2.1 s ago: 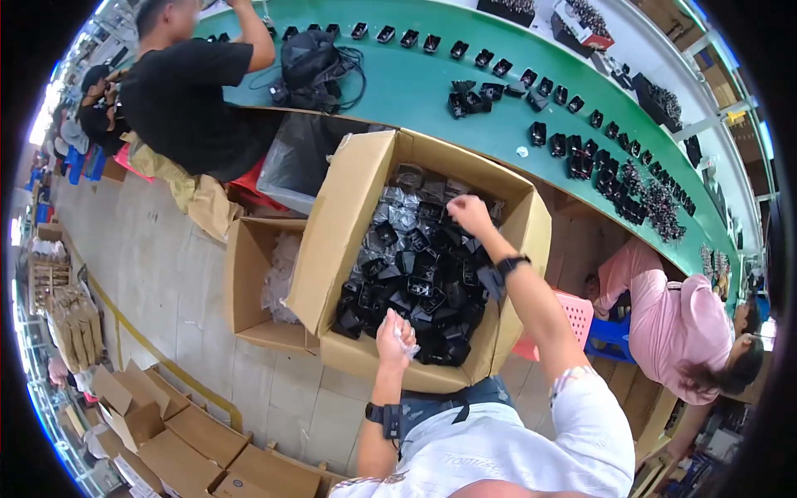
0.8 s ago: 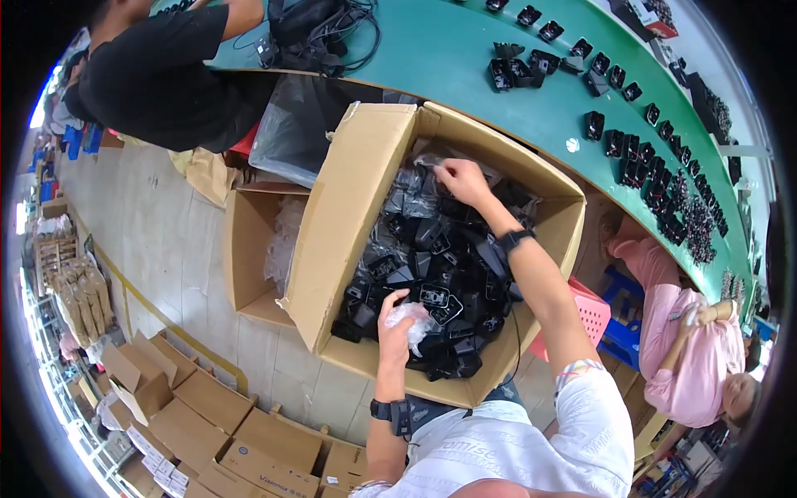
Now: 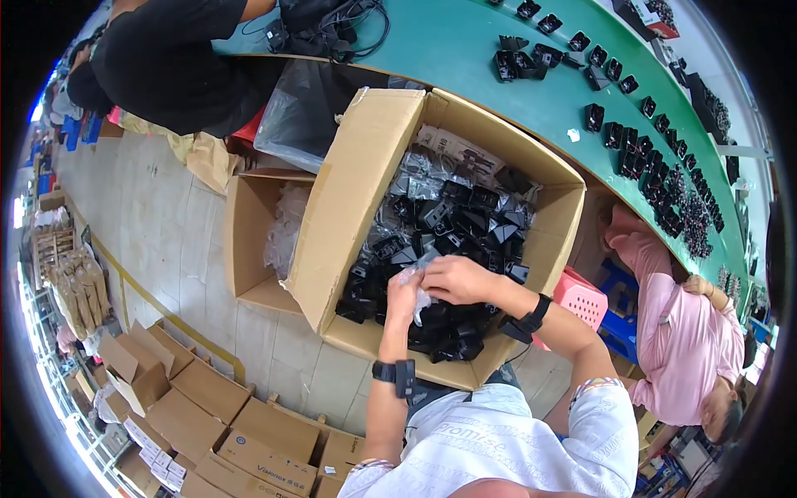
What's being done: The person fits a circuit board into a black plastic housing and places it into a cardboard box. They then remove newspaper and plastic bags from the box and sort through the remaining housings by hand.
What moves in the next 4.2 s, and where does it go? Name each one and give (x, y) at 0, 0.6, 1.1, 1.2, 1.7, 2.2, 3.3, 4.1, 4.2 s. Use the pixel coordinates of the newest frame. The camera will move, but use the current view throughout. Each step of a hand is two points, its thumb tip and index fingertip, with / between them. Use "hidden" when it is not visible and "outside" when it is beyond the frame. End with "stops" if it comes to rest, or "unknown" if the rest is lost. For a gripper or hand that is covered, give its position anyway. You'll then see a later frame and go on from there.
bunch of clear plastic bags: (417, 293) (402, 283) (415, 261) (425, 275) (435, 273) (422, 292) (482, 375) (496, 405) (504, 405)
crumpled white plastic wad: hidden hidden (604, 392) (604, 392) (604, 392) (604, 392) (604, 392) (562, 385) (563, 393)
clear plastic bag: hidden (421, 164) (484, 255) (482, 263) (489, 278) hidden hidden hidden hidden
left hand: (419, 270)/(422, 279) (388, 279)/(389, 290) (407, 264)/(401, 268) (420, 265)/(420, 266) (444, 267)/(439, 270) (429, 271)/(438, 268) (480, 379)/(502, 355) (489, 406)/(504, 390) (498, 406)/(514, 390)
right hand: (431, 282)/(436, 277) (426, 171)/(431, 174) (480, 274)/(486, 280) (479, 290)/(486, 294) (444, 321)/(447, 315) (473, 287)/(457, 285) (563, 390)/(568, 389) (570, 381)/(572, 377) (568, 390)/(571, 386)

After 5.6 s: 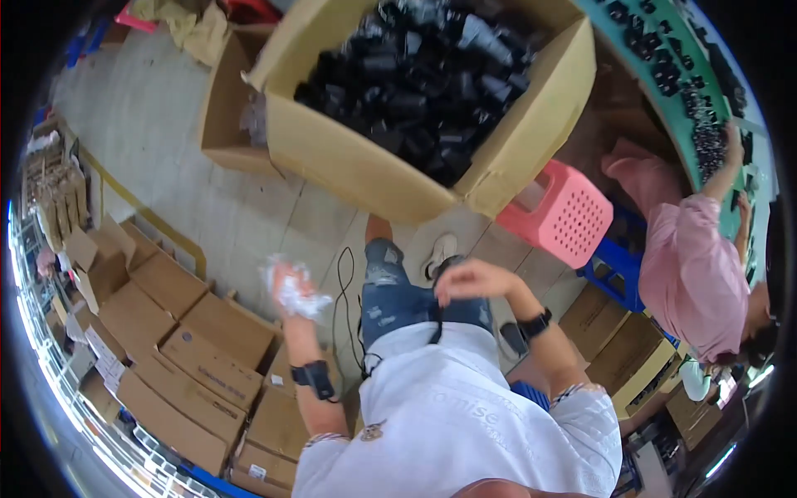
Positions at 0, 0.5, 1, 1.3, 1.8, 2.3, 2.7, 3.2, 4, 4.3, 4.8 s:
bunch of clear plastic bags: (296, 291) (400, 278) (382, 301) (375, 296) (373, 293) (374, 255) (277, 177) (264, 132) hidden hidden hidden
small clear plastic bag: hidden (440, 180) (440, 180) (450, 168) (388, 151) hidden hidden hidden hidden hidden hidden
left hand: (273, 265)/(283, 273) (387, 262)/(392, 264) (371, 280)/(379, 283) (366, 277)/(374, 281) (362, 273)/(369, 276) (366, 255)/(373, 255) (280, 166)/(283, 163) (246, 126)/(242, 137) (358, 72)/(363, 64) (406, 66)/(418, 76) (425, 60)/(444, 79)
right hand: (449, 287)/(441, 288) (433, 211)/(435, 191) (416, 196)/(415, 195) (440, 178)/(447, 174) (378, 140)/(378, 131) (365, 255)/(371, 252) (312, 241)/(309, 223) (441, 288)/(441, 287) (473, 70)/(483, 55) (455, 65)/(458, 60) (456, 72)/(461, 81)

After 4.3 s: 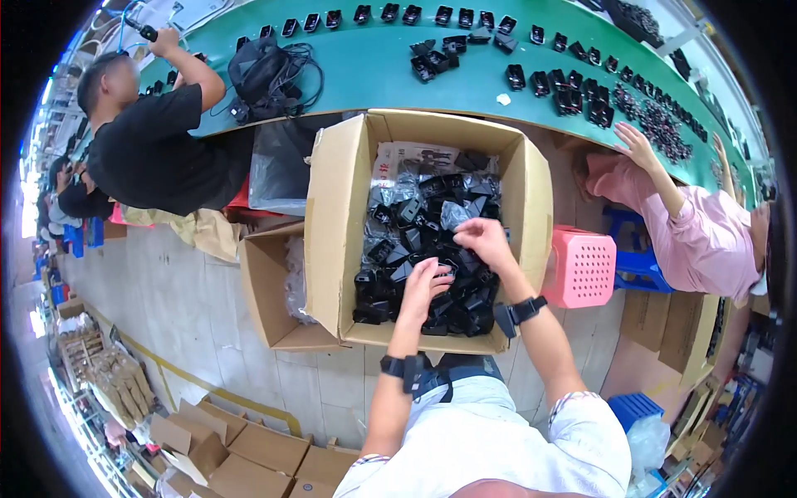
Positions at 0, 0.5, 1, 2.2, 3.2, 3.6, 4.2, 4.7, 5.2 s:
bunch of clear plastic bags: (456, 217) (460, 222) (429, 285) (384, 286) (387, 276) (382, 280) (400, 268) (390, 280) (413, 250)
clear plastic bag: hidden hidden hidden (382, 195) (410, 210) hidden hidden hidden hidden
left hand: (430, 262)/(439, 260) (439, 246)/(458, 252) (426, 288)/(426, 298) (387, 276)/(396, 273) (393, 263)/(406, 265) (381, 272)/(390, 276) (391, 250)/(408, 257) (394, 273)/(400, 275) (413, 248)/(425, 250)
right hand: (461, 237)/(461, 229) (464, 245)/(470, 248) (412, 166)/(416, 157) (390, 198)/(394, 199) (424, 220)/(427, 221) (418, 202)/(419, 202) (413, 230)/(418, 230) (462, 180)/(472, 175) (424, 261)/(426, 254)

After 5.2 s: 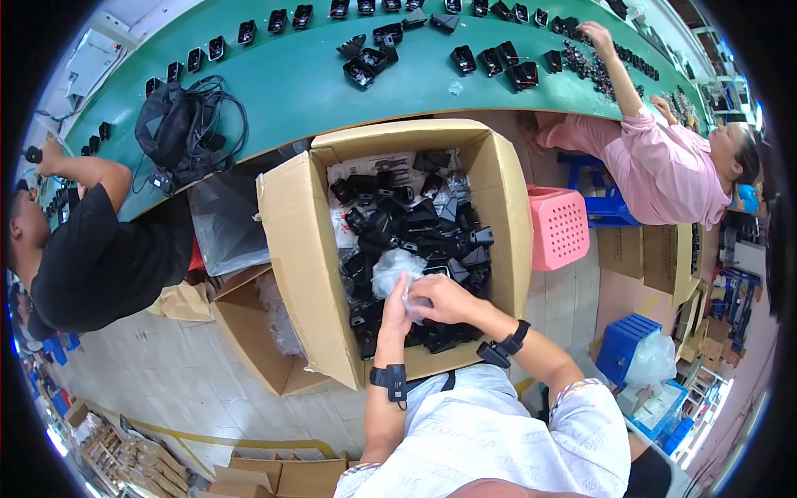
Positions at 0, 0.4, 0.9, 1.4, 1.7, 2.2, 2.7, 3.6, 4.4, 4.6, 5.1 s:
bunch of clear plastic bags: (398, 275) (390, 308) (399, 289) (388, 314) (384, 312) (406, 288) (391, 310) (390, 323) (383, 320) (384, 339) (384, 334)
left hand: (398, 274)/(411, 271) (396, 301)/(400, 297) (397, 283)/(415, 281) (393, 309)/(398, 312) (390, 306)/(395, 308) (404, 283)/(417, 284) (395, 313)/(396, 306) (393, 327)/(388, 316) (389, 323)/(392, 312) (380, 343)/(388, 334) (382, 344)/(388, 333)
right hand: (419, 290)/(418, 283) (448, 169)/(448, 166) (420, 262)/(420, 257) (402, 220)/(408, 210) (400, 217)/(402, 212) (428, 292)/(430, 286) (395, 213)/(402, 203) (378, 222)/(373, 218) (405, 311)/(406, 309) (383, 243)/(384, 239) (368, 243)/(367, 240)

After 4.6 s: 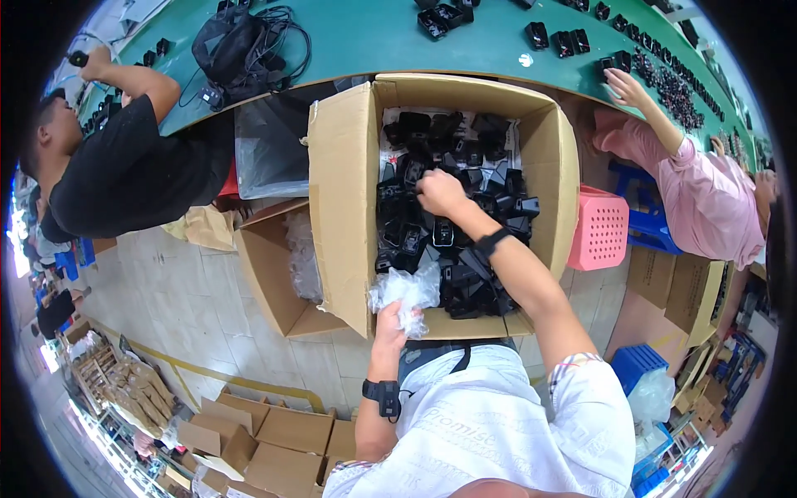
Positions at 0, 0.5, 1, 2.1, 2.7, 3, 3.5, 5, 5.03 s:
bunch of clear plastic bags: (406, 294) (407, 288) (408, 290) (413, 287) (441, 265) (420, 279) (412, 292) stops
clear plastic bag: hidden hidden hidden hidden hidden hidden (482, 174) (512, 184) (513, 182)
left hand: (401, 297)/(412, 290) (402, 299)/(411, 289) (402, 301)/(409, 290) (407, 294)/(415, 285) (416, 263)/(438, 266) (420, 280)/(428, 277) (416, 289)/(420, 283) (424, 288)/(429, 280) (425, 288)/(430, 280)
right hand: (426, 197)/(428, 194) (410, 196)/(409, 192) (436, 179)/(437, 177) (394, 194)/(402, 189) (422, 294)/(425, 287) (449, 228)/(447, 224) (484, 180)/(486, 172) (511, 161)/(516, 163) (512, 154)/(517, 158)

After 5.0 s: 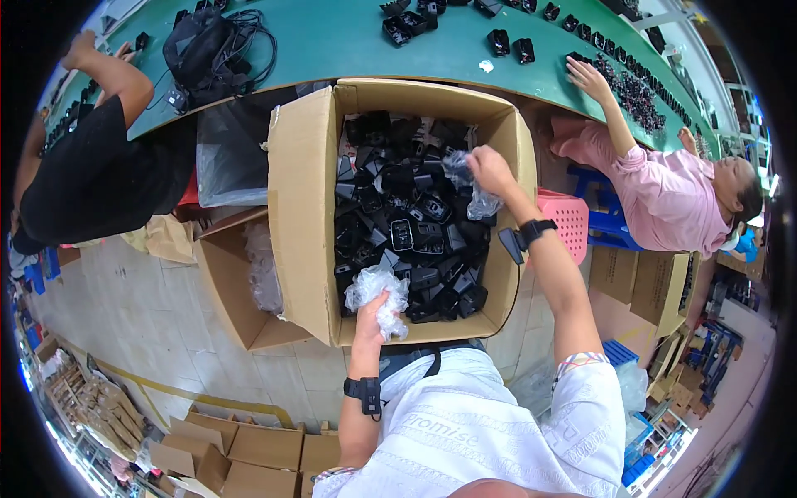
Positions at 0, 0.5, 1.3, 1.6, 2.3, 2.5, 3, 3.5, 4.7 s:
bunch of clear plastic bags: (379, 298) (392, 286) (367, 308) stops
left hand: (385, 292)/(390, 284) (382, 275)/(409, 273) (358, 297)/(364, 293) (355, 295)/(361, 290) (354, 298)/(358, 293) (352, 295)/(360, 293) (356, 296)/(361, 290) stops
right hand: (469, 156)/(474, 161) (395, 286)/(403, 287) (423, 291)/(404, 283) (435, 205)/(422, 192) (444, 207)/(444, 203) (445, 199)/(446, 184) (425, 206)/(427, 191) (430, 200)/(437, 197) (438, 238)/(442, 239)

